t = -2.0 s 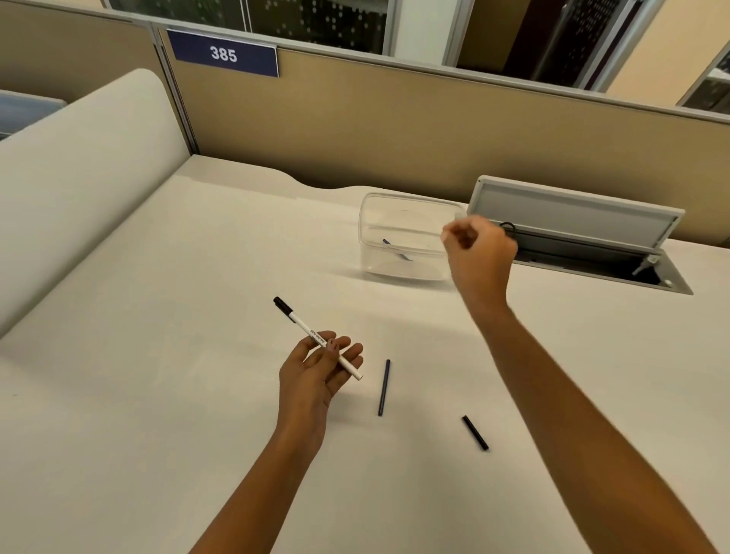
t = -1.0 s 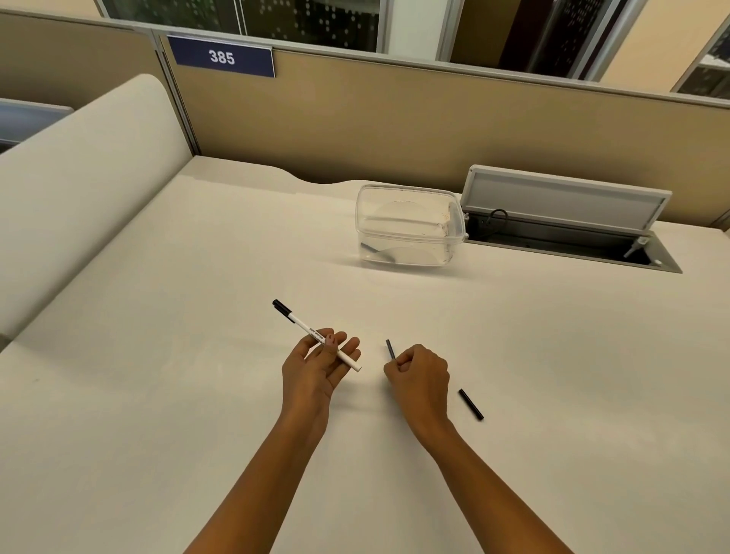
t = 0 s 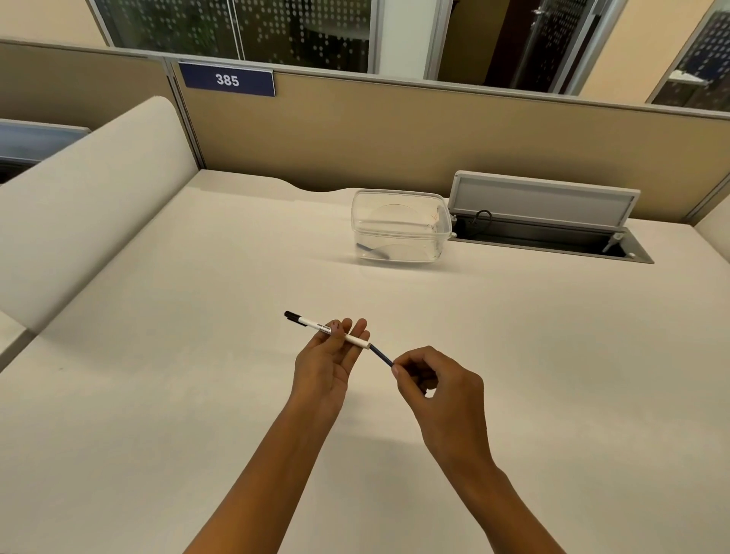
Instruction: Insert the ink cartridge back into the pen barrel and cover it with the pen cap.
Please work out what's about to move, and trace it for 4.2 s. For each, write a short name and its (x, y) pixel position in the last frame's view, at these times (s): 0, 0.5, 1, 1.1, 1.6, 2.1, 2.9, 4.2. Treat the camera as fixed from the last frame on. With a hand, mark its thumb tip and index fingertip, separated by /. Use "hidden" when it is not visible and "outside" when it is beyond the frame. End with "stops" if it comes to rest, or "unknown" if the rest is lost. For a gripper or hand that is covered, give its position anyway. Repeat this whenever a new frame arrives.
white pen barrel with black tip: (327, 330) (334, 334) (342, 356) (344, 356) (349, 362) (346, 366) (347, 355) (349, 346)
black pen cap: (461, 381) (461, 381) (461, 381) (461, 381) (461, 381) (459, 380) (427, 364) (400, 364)
left hand: (341, 327)/(346, 324) (351, 333)/(355, 330) (359, 347)/(363, 341) (361, 349)/(364, 342) (366, 353)/(368, 347) (364, 358)/(367, 352) (365, 350)/(367, 344) (367, 341)/(370, 339)
right hand: (396, 370)/(394, 369) (401, 368)/(399, 366) (409, 365)/(412, 352) (410, 367)/(410, 358) (395, 378)/(391, 363) (468, 388)/(469, 374) (438, 374)/(436, 368) (407, 366)/(410, 361)

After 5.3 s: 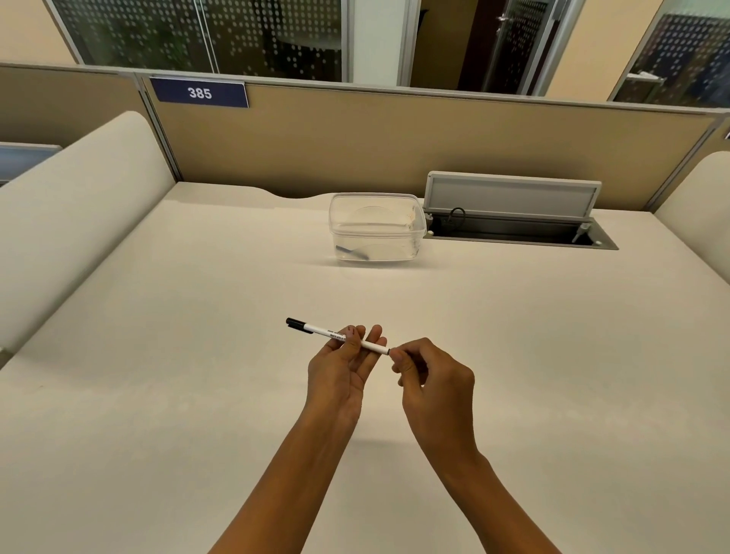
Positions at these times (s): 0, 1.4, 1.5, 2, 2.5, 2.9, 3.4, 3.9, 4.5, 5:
black pen cap: hidden (403, 351) (402, 347) (401, 350) (404, 353) (402, 354) (403, 344) hidden hidden (407, 368)
right hand: (397, 350)/(395, 355) (410, 335)/(401, 366) (411, 331)/(395, 357) (408, 336)/(398, 357) (413, 339)/(399, 362) (408, 341)/(407, 374) (405, 347)/(405, 345) (404, 342)/(401, 363) (411, 346)/(408, 368) (411, 351)/(401, 383)

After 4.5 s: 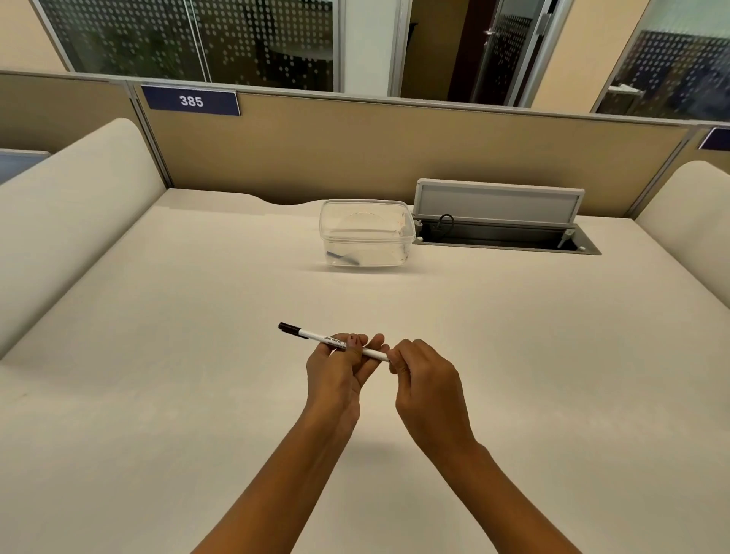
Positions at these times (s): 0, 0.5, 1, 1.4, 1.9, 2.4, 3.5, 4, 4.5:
white pen barrel with black tip: (335, 343) (338, 337) (343, 330) (343, 326) (353, 317) (358, 311) (345, 312) (348, 312) (343, 323)
black pen cap: hidden (395, 370) (398, 368) (400, 366) (403, 365) (407, 361) (397, 354) hidden hidden
left hand: (356, 336)/(359, 336) (357, 336)/(358, 338) (367, 331)/(364, 333) (369, 327)/(368, 328) (374, 324)/(372, 323) (375, 318)/(375, 317) (364, 315)/(365, 314) (364, 319)/(366, 324) (362, 331)/(364, 335)
right hand: (399, 348)/(396, 370) (399, 353)/(390, 385) (401, 357)/(398, 383) (400, 354)/(401, 373) (404, 348)/(402, 385) (409, 346)/(406, 377) (400, 344)/(395, 362) (401, 348)/(398, 378) (390, 356)/(384, 385)

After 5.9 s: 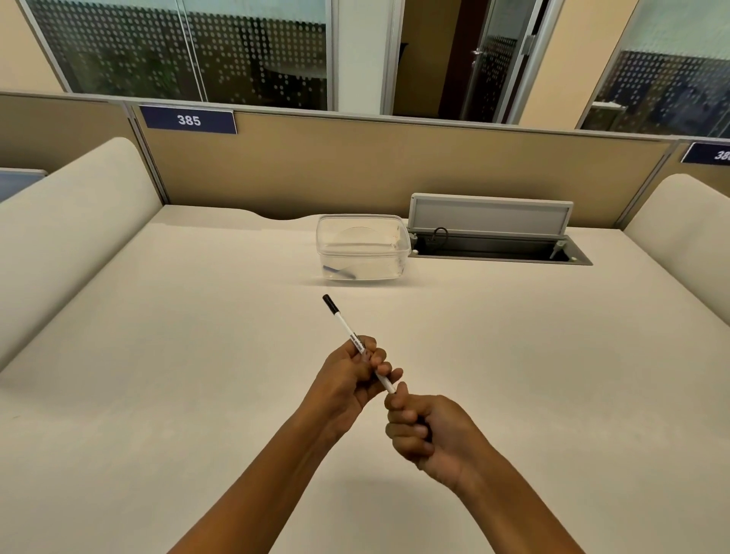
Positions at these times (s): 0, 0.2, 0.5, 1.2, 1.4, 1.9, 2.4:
white pen barrel with black tip: (360, 346) (365, 349) (381, 332) (405, 365) (401, 370) stops
left hand: (374, 364)/(378, 353) (376, 361)/(389, 354) (372, 351)/(380, 341) (338, 409)/(320, 381) (337, 409)/(319, 381) (338, 406)/(320, 378) (335, 408)/(319, 375)
right hand: (395, 406)/(397, 409) (392, 398)/(380, 416) (402, 378)/(400, 378) (413, 404)/(415, 401) (410, 409)/(412, 410) (407, 406)/(414, 408) (407, 399)/(418, 396)

